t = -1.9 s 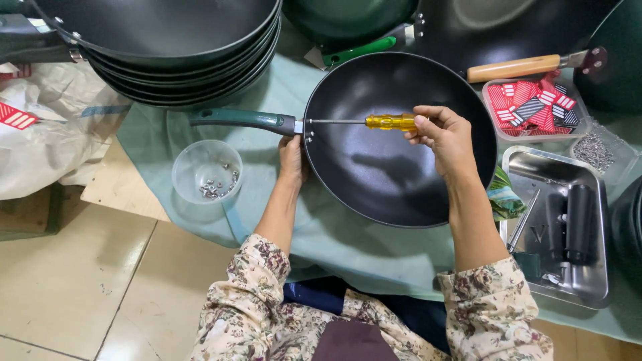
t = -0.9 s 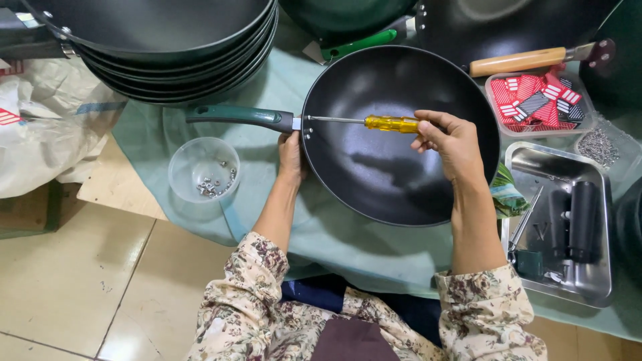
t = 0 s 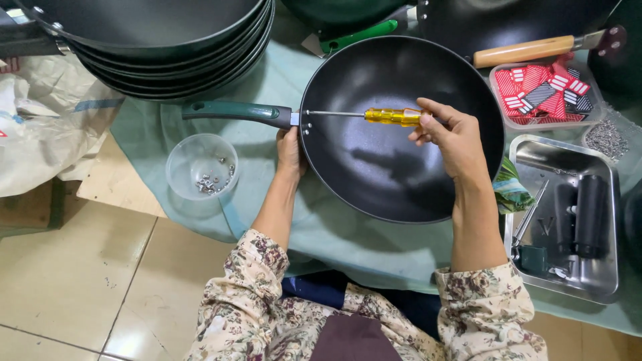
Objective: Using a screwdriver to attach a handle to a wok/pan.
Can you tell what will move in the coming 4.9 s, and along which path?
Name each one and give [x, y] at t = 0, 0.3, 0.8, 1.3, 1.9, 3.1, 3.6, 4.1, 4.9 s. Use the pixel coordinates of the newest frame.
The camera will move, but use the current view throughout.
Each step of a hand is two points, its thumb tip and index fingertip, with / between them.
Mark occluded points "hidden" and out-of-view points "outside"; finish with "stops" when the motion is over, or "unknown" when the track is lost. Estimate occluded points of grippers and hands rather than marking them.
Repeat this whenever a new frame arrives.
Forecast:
yellow-handled screwdriver: [372, 115] [372, 117] [372, 115] [372, 119] [372, 113] [371, 113] [373, 110] [375, 116] [388, 130]
right hand: [423, 115]/[421, 101] [421, 112]/[418, 107] [420, 115]/[419, 107] [421, 112]/[415, 111] [419, 113]/[419, 100] [420, 110]/[422, 102] [421, 112]/[425, 97] [415, 117]/[416, 107] [436, 108]/[433, 99]

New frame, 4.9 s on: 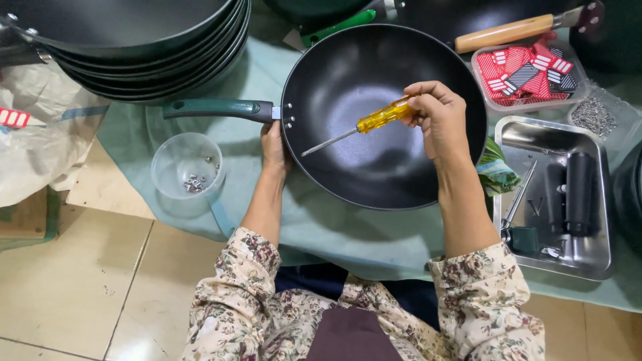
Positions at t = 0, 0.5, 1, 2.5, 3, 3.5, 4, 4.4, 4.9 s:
yellow-handled screwdriver: [366, 124] [358, 102] [356, 101] [355, 103] [354, 104] [357, 109] [358, 110] [356, 112] [356, 116]
right hand: [411, 100]/[408, 90] [403, 97]/[404, 86] [402, 97]/[401, 86] [400, 99]/[399, 86] [395, 103]/[396, 88] [402, 98]/[401, 90] [404, 97]/[401, 90] [400, 110]/[400, 91] [401, 107]/[397, 103]

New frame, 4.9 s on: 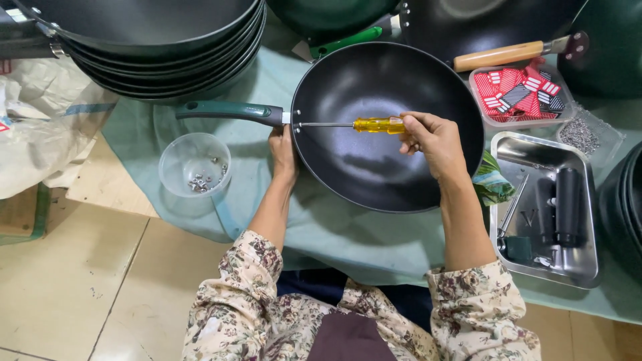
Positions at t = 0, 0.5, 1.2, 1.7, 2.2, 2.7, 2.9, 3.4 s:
right hand: [406, 118]/[401, 114] [407, 127]/[407, 111] [407, 126]/[405, 116] [406, 131]/[406, 117] [406, 125]/[403, 124] stops

